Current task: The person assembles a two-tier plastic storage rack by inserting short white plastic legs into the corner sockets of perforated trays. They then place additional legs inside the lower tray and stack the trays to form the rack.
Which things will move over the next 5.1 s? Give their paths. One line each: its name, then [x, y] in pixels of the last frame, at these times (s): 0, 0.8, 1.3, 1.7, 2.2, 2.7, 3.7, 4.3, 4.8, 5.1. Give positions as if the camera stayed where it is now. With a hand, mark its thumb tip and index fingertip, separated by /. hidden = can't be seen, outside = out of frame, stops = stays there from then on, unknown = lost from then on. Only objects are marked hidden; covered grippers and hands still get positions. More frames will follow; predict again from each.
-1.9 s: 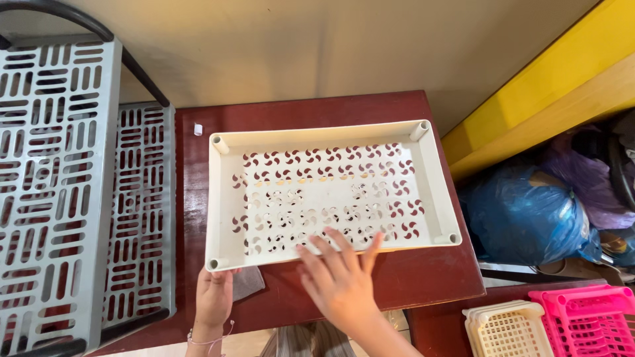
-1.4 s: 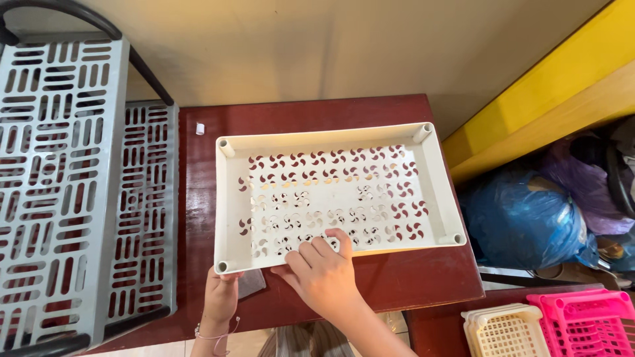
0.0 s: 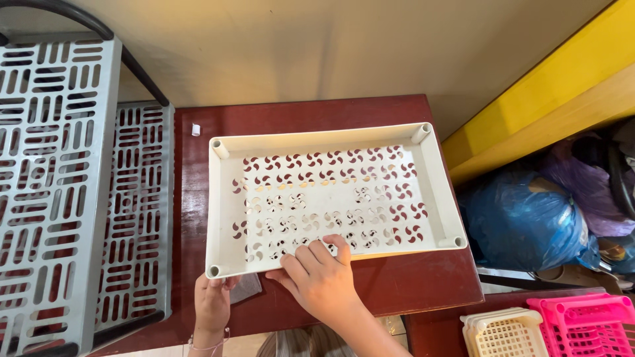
left hand: [215, 273]/[228, 276] [367, 264]/[365, 236] [417, 251]/[415, 239] [422, 246]/[413, 243] [420, 242]/[408, 246] [431, 241]/[410, 245] [429, 244]/[412, 245] [357, 260]/[381, 236] [326, 254]/[327, 229] [202, 186]/[203, 160]
right hand: [271, 270]/[289, 263] [410, 242]/[433, 221] [462, 238]/[438, 220] [448, 246]/[424, 241] [439, 242]/[420, 231] [449, 241]/[424, 235] [449, 244]/[419, 236] [451, 242]/[433, 223] [442, 235]/[461, 212] [331, 248]/[348, 209]

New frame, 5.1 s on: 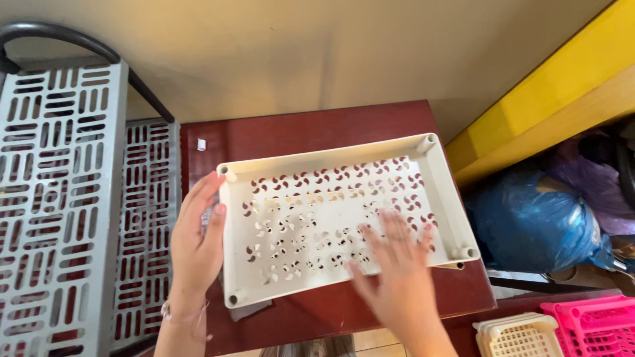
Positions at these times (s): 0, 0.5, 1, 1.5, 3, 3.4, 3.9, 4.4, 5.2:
white perforated plastic tray: [342, 218] [333, 214] [332, 216] [334, 215] [333, 198] [341, 203] [327, 192] [330, 196] [324, 198]
left hand: [221, 205]/[222, 179] [221, 176]/[237, 170] [240, 185]/[246, 178] [220, 176]/[244, 183] [298, 266]/[317, 255] [270, 235]/[288, 225] [423, 306]/[403, 284] [419, 276]/[422, 268] [419, 280]/[415, 268]
right hand: [351, 263]/[366, 223] [260, 300]/[255, 259] [258, 301]/[263, 267] [265, 298]/[265, 272] [434, 247]/[433, 240] [417, 283]/[412, 276] [458, 202]/[437, 192] [452, 214]/[426, 207] [446, 223]/[410, 219]

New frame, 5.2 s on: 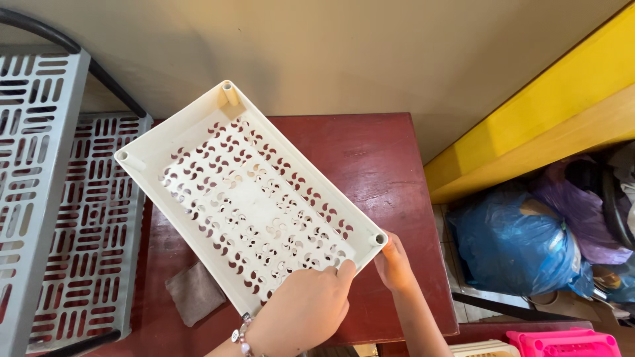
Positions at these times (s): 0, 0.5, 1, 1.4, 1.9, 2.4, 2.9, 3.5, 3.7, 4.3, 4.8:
white perforated plastic tray: [250, 206] [256, 202] [257, 206] [286, 199] [376, 175] [423, 180] [403, 211] [390, 218] [387, 219] [384, 213] [384, 213]
white perforated plastic tray: hidden hidden hidden [251, 243] [251, 243] [251, 243] [268, 234] [284, 225] [283, 226] [269, 225] [266, 224]
white plastic leg tube: hidden hidden hidden [175, 201] [153, 244] [163, 256] [163, 256] [163, 256] [163, 256] [163, 256] [169, 268]
left hand: [340, 297]/[337, 284] [354, 285]/[343, 280] [145, 196]/[108, 161] [154, 182]/[161, 178] [126, 228]/[130, 220] [246, 294]/[238, 256] [303, 282]/[302, 284] [326, 267]/[326, 267] [322, 268]/[325, 266] [206, 264]/[188, 257] [205, 266]/[200, 261]
right hand: [389, 239]/[359, 233] [397, 256]/[404, 235] [351, 261]/[377, 232] [386, 249]/[405, 215] [462, 249]/[472, 213] [477, 258]/[501, 246] [429, 271]/[461, 273] [400, 280]/[434, 278] [403, 277]/[435, 276] [385, 267]/[385, 250] [321, 266]/[322, 257]

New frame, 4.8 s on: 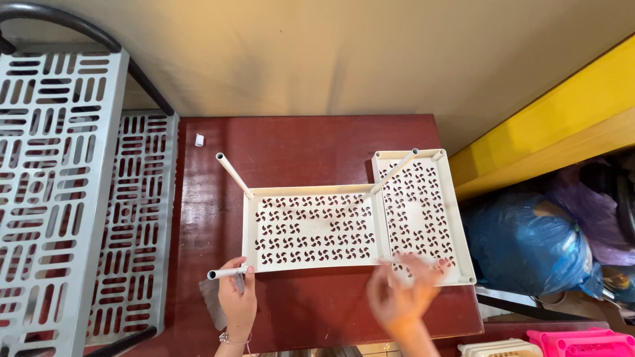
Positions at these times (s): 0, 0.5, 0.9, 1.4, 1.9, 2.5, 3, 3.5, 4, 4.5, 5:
white plastic leg tube: [228, 272] [219, 273] [220, 269] [221, 267] [223, 268] [221, 270] [186, 263] [265, 229] [309, 213] [326, 205] [326, 205]
left hand: [251, 269]/[244, 263] [244, 258]/[242, 272] [247, 257]/[240, 271] [247, 257]/[242, 271] [246, 257]/[243, 269] [238, 256]/[245, 273] [204, 248]/[218, 267] [282, 244]/[287, 235] [251, 188]/[228, 170] [255, 172]/[249, 191] [256, 174]/[245, 193]
right hand: [378, 272]/[380, 264] [300, 275]/[292, 256] [309, 270]/[296, 258] [311, 271]/[297, 257] [313, 273]/[297, 256] [311, 273]/[298, 257] [311, 272]/[298, 255] [314, 255]/[303, 245] [337, 236]/[332, 216] [310, 264]/[303, 238] [310, 264]/[302, 239]

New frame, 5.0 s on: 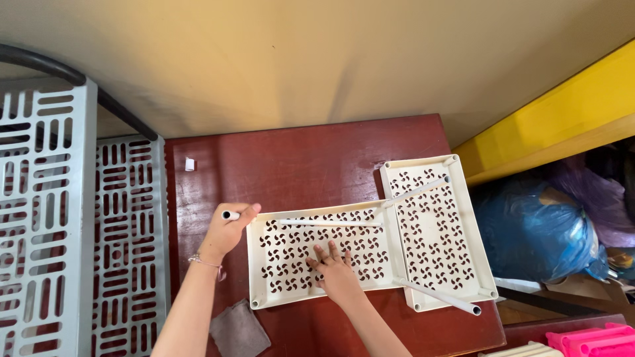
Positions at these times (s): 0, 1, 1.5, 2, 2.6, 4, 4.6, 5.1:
white plastic leg tube: [236, 215] [238, 217] [230, 212] [235, 209] [324, 261] stops
white plastic leg tube: [442, 297] [442, 297] [442, 297] [442, 297] [442, 297] [441, 296] [463, 294] [446, 291]
left hand: [254, 204]/[243, 225] [254, 204]/[248, 222] [248, 200]/[240, 223] [237, 200]/[235, 202] [310, 251]/[311, 246] [366, 294]/[358, 287] [455, 322]/[440, 283] [437, 284]/[428, 292]
right hand: [318, 285]/[307, 259] [317, 284]/[306, 259] [317, 284]/[307, 258] [319, 285]/[308, 260] [360, 276]/[358, 263] [398, 274]/[400, 288] [390, 282]/[396, 255] [393, 285]/[394, 256]

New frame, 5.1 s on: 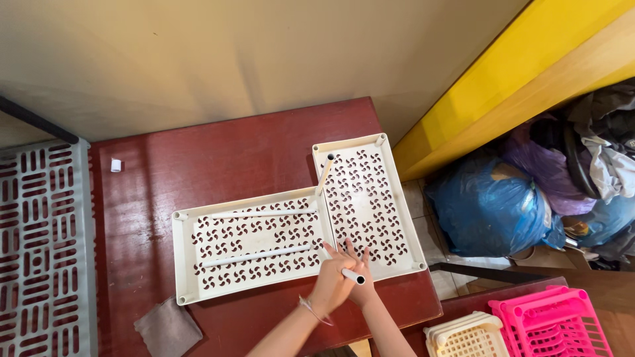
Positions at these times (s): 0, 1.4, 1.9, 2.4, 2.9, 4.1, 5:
white perforated plastic tray: [252, 244] [252, 246] [251, 244] [252, 248] [254, 247] [254, 258] [243, 252]
white plastic leg tube: [347, 273] [347, 277] [351, 266] [256, 244] [250, 233] stops
white plastic leg tube: [324, 175] [324, 175] [324, 175] [324, 175] [324, 175] [343, 192] [318, 180]
left hand: [359, 268]/[351, 276] [355, 262]/[346, 276] [359, 247]/[348, 261] [265, 243]/[266, 236] [277, 255]/[266, 240] [258, 241]/[248, 197] [338, 194]/[326, 180]
right hand: [329, 273]/[328, 244] [330, 273]/[325, 247] [326, 275]/[329, 246] [321, 274]/[323, 252] [325, 244]/[333, 218] [323, 202]/[327, 208] [308, 226]/[322, 205]

